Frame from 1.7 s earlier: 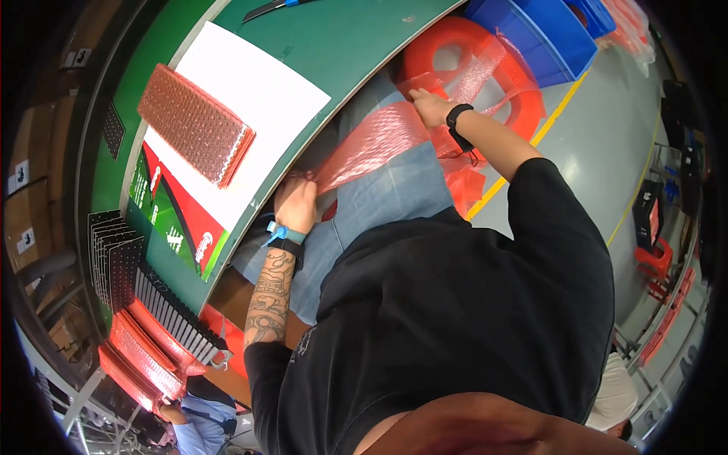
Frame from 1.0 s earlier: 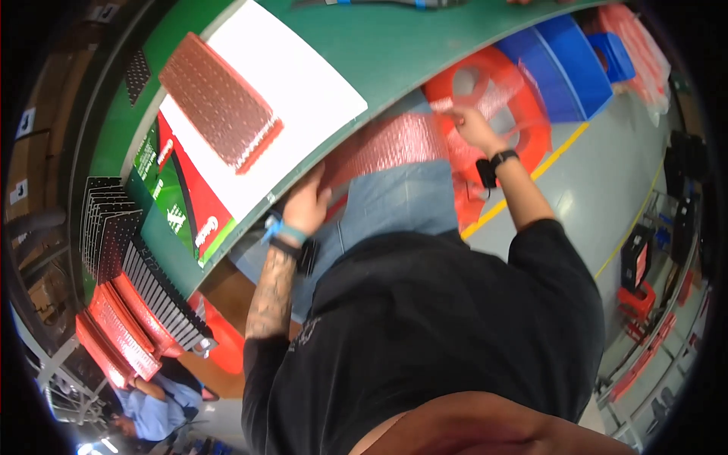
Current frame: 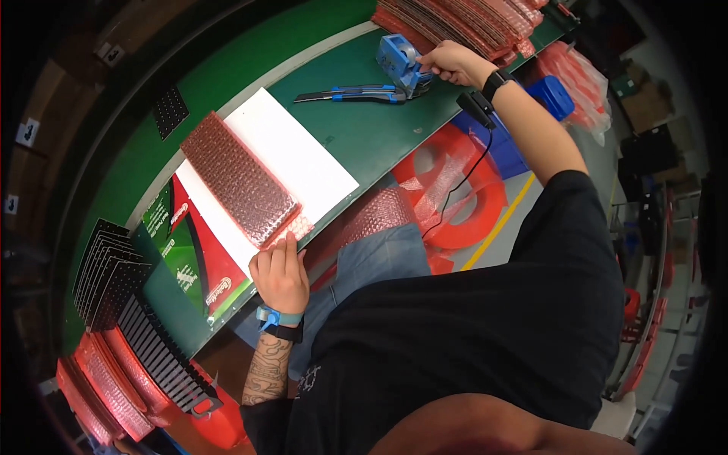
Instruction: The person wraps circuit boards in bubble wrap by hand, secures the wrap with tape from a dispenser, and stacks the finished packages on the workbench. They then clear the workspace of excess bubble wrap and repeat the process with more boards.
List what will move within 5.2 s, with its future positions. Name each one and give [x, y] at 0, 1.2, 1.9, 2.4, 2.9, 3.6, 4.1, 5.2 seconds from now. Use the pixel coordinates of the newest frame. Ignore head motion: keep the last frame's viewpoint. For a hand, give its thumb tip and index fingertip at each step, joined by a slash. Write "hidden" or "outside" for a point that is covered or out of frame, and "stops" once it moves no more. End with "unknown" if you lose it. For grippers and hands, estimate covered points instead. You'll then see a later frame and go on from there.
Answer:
left hand: [300, 254]/[288, 232] [296, 255]/[293, 241] [298, 253]/[295, 242] [298, 253]/[294, 240] [293, 251]/[292, 246] [277, 230]/[272, 232] [279, 227]/[273, 224] [287, 230]/[276, 227]
right hand: [418, 57]/[426, 67] [424, 42]/[423, 51] [439, 67]/[439, 74] [443, 72]/[439, 79] [439, 81]/[434, 94] [368, 159]/[382, 162] [299, 234]/[297, 224] [286, 225]/[286, 215]

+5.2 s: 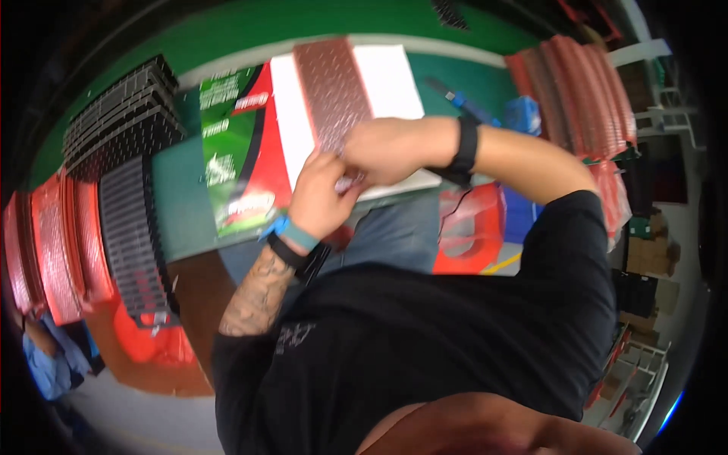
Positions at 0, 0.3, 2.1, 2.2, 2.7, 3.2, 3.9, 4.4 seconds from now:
pink bubble-wrapped board package: [334, 100] [336, 112] [352, 102] [340, 105] [331, 114] [349, 117] [329, 107] [605, 89]
black dotted circuit board: [449, 14] [449, 14] [511, 27] [474, 23] outside [270, 302] [271, 226] [336, 144]
left hand: [359, 185]/[353, 176] [357, 183]/[349, 176] [363, 189]/[358, 181] [360, 190]/[354, 182] [327, 160]/[325, 143] [256, 241]/[246, 212] [257, 230]/[248, 209] [263, 176]/[267, 157]
right hand: [366, 180]/[368, 171] [377, 164]/[378, 159] [500, 35]/[514, 41] [470, 27]/[480, 34] [462, 23]/[457, 19] [373, 121]/[397, 115] [335, 130]/[336, 120] [626, 123]/[625, 103]

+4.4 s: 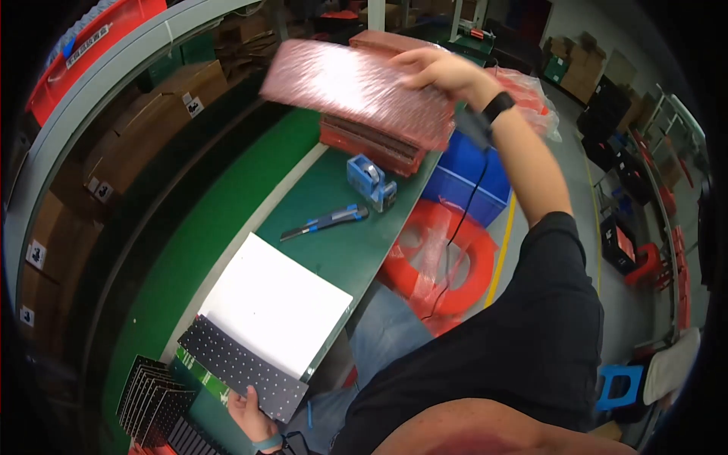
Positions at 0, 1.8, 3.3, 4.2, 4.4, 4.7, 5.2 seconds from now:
pink bubble-wrapped board package: [358, 91] [393, 42] [388, 39] [391, 37] [391, 36] [395, 39] hidden
black dotted circuit board: [241, 366] [226, 359] [232, 351] [232, 349] [231, 349] [232, 354] [232, 346]
left hand: [250, 387]/[244, 375] [229, 382]/[224, 379] [237, 378]/[227, 384] stops
right hand: [401, 84]/[384, 70] [420, 60]/[418, 39] [417, 55]/[417, 37] [423, 54]/[424, 51] [430, 49]/[433, 48] [434, 59]/[437, 58] unknown

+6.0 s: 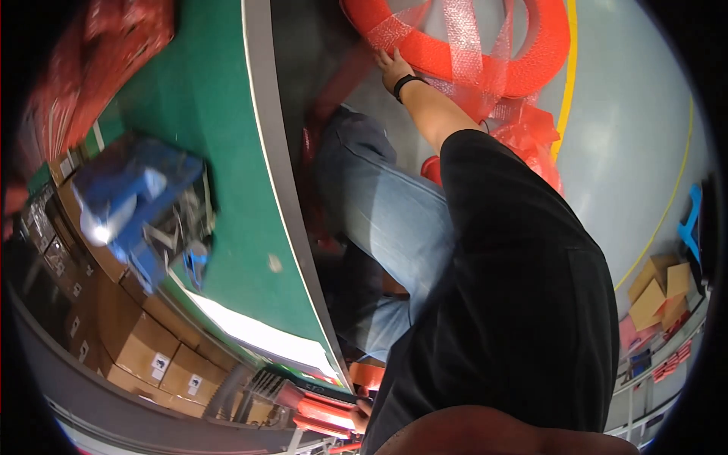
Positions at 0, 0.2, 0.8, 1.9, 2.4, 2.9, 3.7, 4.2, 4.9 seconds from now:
long pink bubble wrap strip: [350, 71] [352, 71] [366, 113] [474, 318] [433, 316] [405, 318] [344, 400] [325, 367] [341, 380]
black dotted circuit board: hidden hidden [277, 363] [277, 363] [277, 363] [277, 363] [277, 363] [277, 363] [265, 325]
left hand: [359, 402]/[358, 402] [372, 397]/[368, 397] [395, 372]/[384, 348] [402, 390]/[388, 382] [377, 431]/[364, 421] [374, 415]/[363, 409] [342, 414]/[334, 409] [334, 376]/[318, 363] [336, 385]/[315, 381]
right hand: [389, 82]/[388, 74] [392, 69]/[389, 60] [407, 107]/[390, 104] [656, 57]/[661, 67] unknown

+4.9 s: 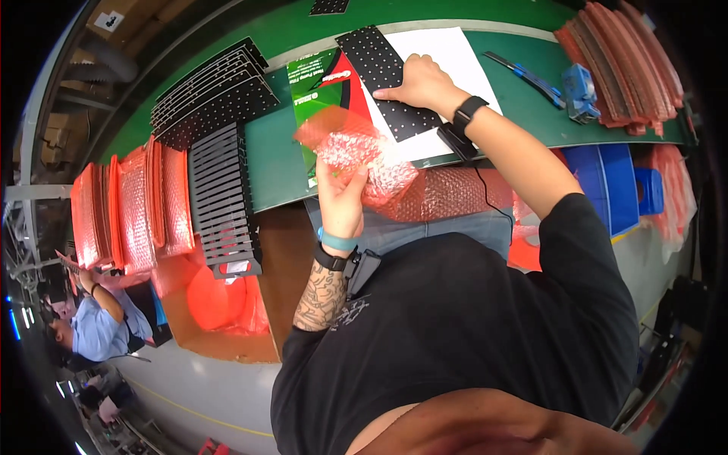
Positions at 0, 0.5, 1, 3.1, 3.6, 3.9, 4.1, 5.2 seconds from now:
long pink bubble wrap strip: [375, 173] [407, 101] [460, 200] [534, 124] [504, 126] [500, 109] [511, 102] [439, 131]
black dotted circuit board: [389, 83] [505, 72] [435, 128] hidden hidden hidden outside [428, 86]
left hand: [365, 168]/[332, 140] [405, 113]/[397, 96] [412, 123]/[418, 113] [516, 97]/[532, 81] [483, 103]/[500, 91] [475, 89]/[493, 80] [478, 76]/[495, 71] [427, 108]/[441, 107]
right hand: [386, 93]/[411, 67] [511, 64]/[505, 43] [442, 110]/[435, 87] unknown

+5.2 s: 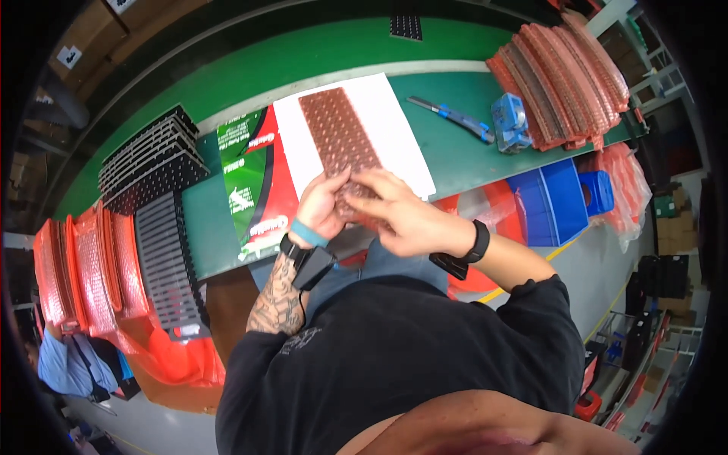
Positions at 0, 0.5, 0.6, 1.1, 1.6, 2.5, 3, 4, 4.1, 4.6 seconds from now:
long pink bubble wrap strip: [355, 193] [347, 207] [365, 197] [356, 194] [370, 225] [367, 223] [362, 223] [401, 243] [381, 244] [369, 172]
black dotted circuit board: [344, 148] [325, 154] [347, 147] [332, 150] [297, 146] [291, 156] hidden hidden hidden hidden
black dotted circuit board: [406, 25] [400, 31] [441, 40] [414, 17] [336, 154] [321, 164] [323, 170] [369, 142] [348, 133] [358, 61]
left hand: [344, 170]/[359, 165] [330, 194]/[330, 182] [345, 190]/[344, 178] [329, 174]/[326, 165] [324, 182]/[326, 172] [324, 185]/[323, 172] [298, 182]/[319, 171] [370, 202]/[355, 170] [363, 185]/[344, 155] [344, 107]/[346, 98]
right hand: [375, 204]/[350, 190] [400, 34]/[418, 35] [436, 36]/[448, 37] [430, 15]/[425, 14] [358, 149]/[358, 131] [345, 154]/[349, 135] [343, 155]/[348, 134] [387, 57]/[357, 28] unknown

